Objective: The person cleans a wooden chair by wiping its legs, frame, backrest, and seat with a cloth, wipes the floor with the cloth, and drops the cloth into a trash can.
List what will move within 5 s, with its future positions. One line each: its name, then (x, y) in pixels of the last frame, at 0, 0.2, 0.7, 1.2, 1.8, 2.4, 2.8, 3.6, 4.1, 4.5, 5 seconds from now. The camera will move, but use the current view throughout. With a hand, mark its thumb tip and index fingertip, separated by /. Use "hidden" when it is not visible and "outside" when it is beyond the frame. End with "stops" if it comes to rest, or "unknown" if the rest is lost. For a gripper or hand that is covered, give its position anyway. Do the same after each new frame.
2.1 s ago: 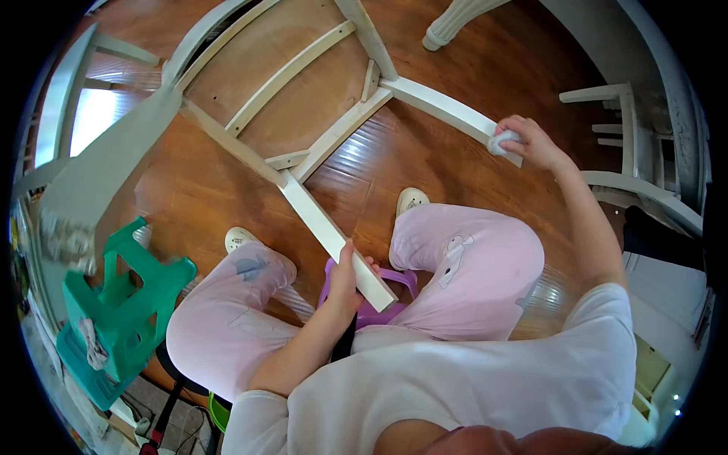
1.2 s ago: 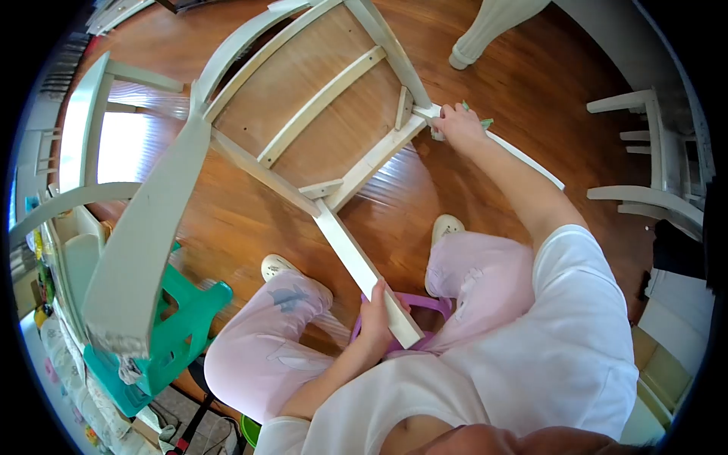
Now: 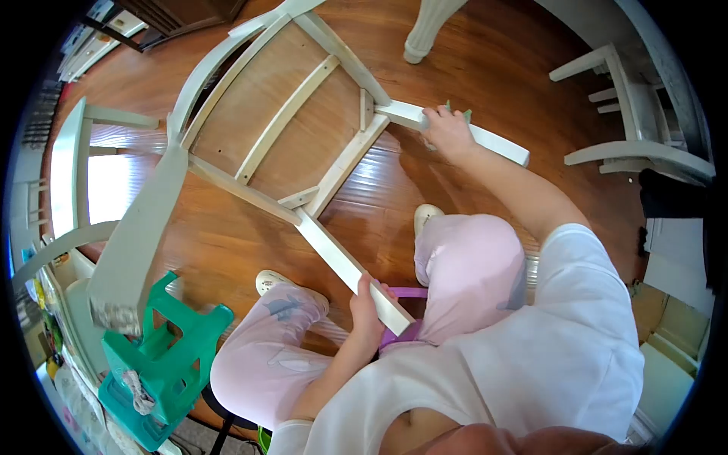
white wooden chair: (284, 117) (283, 121) (287, 122) (305, 116) (315, 122) (323, 121) (322, 124) (321, 120) (321, 122) (300, 126) (293, 134)
gray-green cleaning cloth: (438, 125) (486, 150) (562, 205) (522, 164) (531, 173) (529, 166) (529, 160) (515, 192) (496, 201) (574, 232) (431, 333)
left hand: (367, 275)/(378, 282) (363, 273)/(376, 279) (362, 268)/(373, 273) (360, 269)/(372, 278) (362, 270)/(371, 275) (364, 270)/(373, 272) (363, 271)/(373, 270) (365, 270)/(370, 267) (362, 271)/(371, 273) (357, 267)/(363, 268) (358, 261)/(377, 259)
right hand: (433, 138)/(432, 135) (486, 165)/(483, 161) (558, 215)/(564, 208) (524, 165)/(526, 161) (527, 181)/(534, 165) (530, 168)/(535, 154) (535, 165)/(538, 150) (513, 196)/(518, 181) (501, 207)/(503, 193) (580, 232)/(584, 213) (437, 343)/(440, 324)

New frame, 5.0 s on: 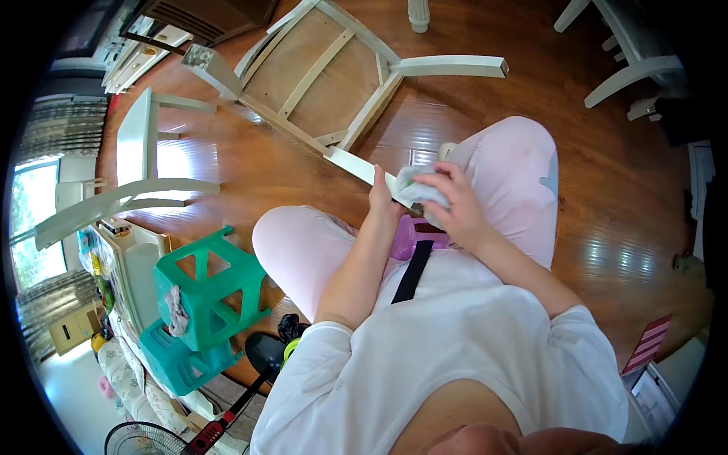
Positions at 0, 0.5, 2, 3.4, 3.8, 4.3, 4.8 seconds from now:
gray-green cleaning cloth: (419, 188) (449, 205) (432, 202) (427, 182) (447, 195) (446, 194) (428, 189)
right hand: (429, 202)/(424, 176) (447, 207)/(457, 192) (433, 211)/(438, 197) (422, 187)/(437, 161) (452, 215)/(456, 192) (458, 192)/(443, 171) (422, 189)/(427, 175)

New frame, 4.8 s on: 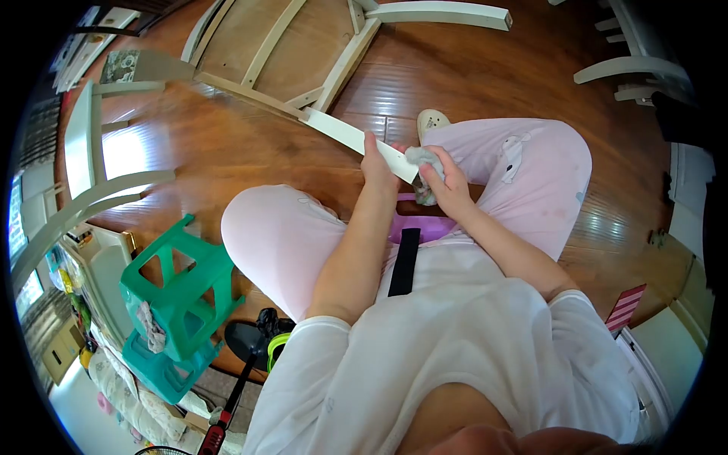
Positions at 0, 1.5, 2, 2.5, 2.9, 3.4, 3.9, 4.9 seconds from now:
white wooden chair: (273, 41) (284, 23) (291, 11) (296, 11) (287, 15) (208, 23) (146, 32) outside
gray-green cleaning cloth: (424, 168) (438, 120) (512, 20) (506, 7) (497, 54) outside (142, 66) hidden
left hand: (363, 131)/(380, 140) (353, 139)/(380, 143) (361, 128)/(378, 144) (362, 133)/(381, 149) (360, 131)/(379, 144) (168, 70)/(116, 103) (184, 56)/(136, 54) (181, 42)/(140, 48)
right hand: (419, 170)/(422, 151) (432, 115)/(432, 104) (514, 15)/(519, 12) (507, 10)/(513, 1) (503, 62)/(502, 51) outside (159, 82)/(125, 71) unknown

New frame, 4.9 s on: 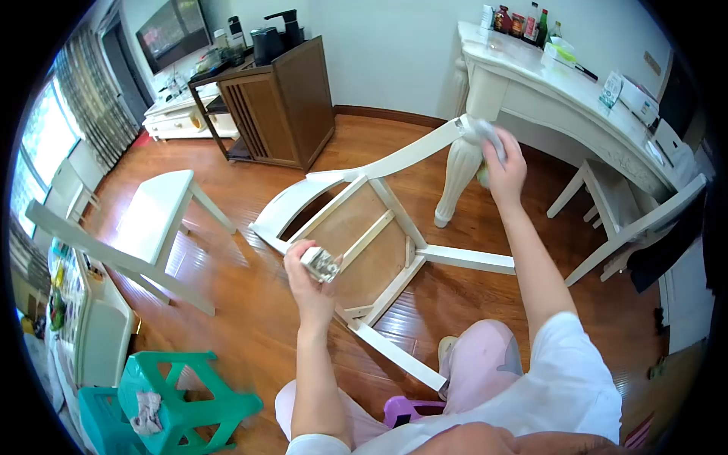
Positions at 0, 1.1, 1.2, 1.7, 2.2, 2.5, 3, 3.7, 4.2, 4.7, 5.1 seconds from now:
white wooden chair: (364, 239) (372, 234) (368, 236) (348, 244) (318, 273) (336, 263) (341, 258) (342, 269) (338, 280) (352, 284) (356, 284)
gray-green cleaning cloth: (483, 139) (477, 174) (482, 141) (453, 237) (421, 310) (420, 365) (426, 360) (430, 374) (453, 386) (483, 374) (499, 354)
left hand: (337, 260)/(312, 244) (335, 264)/(310, 247) (337, 262)/(311, 244) (334, 261)/(311, 244) (328, 264)/(289, 238) (323, 273)/(298, 274) (323, 267)/(302, 268) (323, 276)/(303, 273) (321, 270)/(297, 267) (346, 252)/(319, 250) (364, 256)/(329, 230)
right hand: (484, 142)/(488, 131) (472, 172)/(477, 163) (481, 142)/(486, 133) (446, 235)/(448, 228) (407, 310)/(410, 297) (408, 368)/(414, 359) (415, 346)/(415, 357) (420, 381)/(426, 371) (441, 394)/(444, 382) (480, 383)/(474, 375) (499, 358)/(493, 356)

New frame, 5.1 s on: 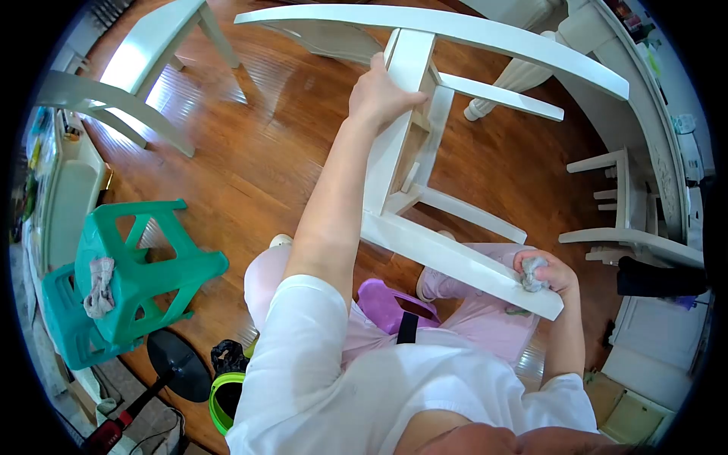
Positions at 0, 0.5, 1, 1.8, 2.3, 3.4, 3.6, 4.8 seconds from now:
white wooden chair: (400, 131) (406, 146) (415, 137) (436, 136) (423, 136) (423, 120) (422, 116) (425, 111)
gray-green cleaning cloth: (532, 274) (535, 287) (546, 267) (518, 275) (402, 226) (410, 169) (404, 185) (432, 156)
left hand: (423, 101)/(383, 61) (427, 116)/(387, 80) (444, 111)/(410, 74) (365, 102)/(346, 106) (364, 191)/(369, 186) unknown
right hand: (536, 278)/(520, 273) (540, 298)/(521, 289) (540, 270)/(539, 257) (511, 289)/(520, 269) (400, 235)/(411, 207) (397, 177)/(406, 157) (401, 194)/(400, 169) (427, 156)/(430, 141)

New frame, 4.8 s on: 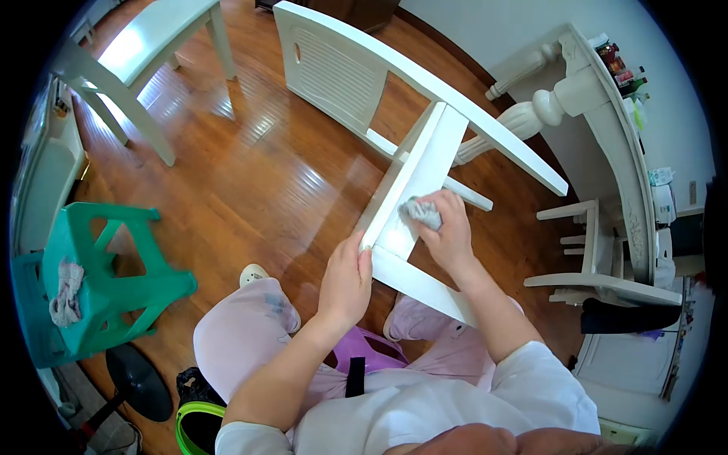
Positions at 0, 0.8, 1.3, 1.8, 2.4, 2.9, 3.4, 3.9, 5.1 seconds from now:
white wooden chair: (423, 168) (421, 169) (418, 171) (419, 165) (426, 167) (429, 170) (436, 171) (440, 170) (431, 170)
gray-green cleaning cloth: (422, 213) (459, 123) (448, 145) (432, 183) (492, 162) (487, 128) (546, 185) (553, 191) (560, 190)
right hand: (417, 212)/(423, 198) (450, 125)/(459, 119) (439, 149)/(448, 140) (422, 189)/(431, 175) (495, 163)/(498, 158) (487, 135)/(490, 122) (543, 187)/(551, 178) (550, 196)/(560, 184) (579, 179)/(576, 169)

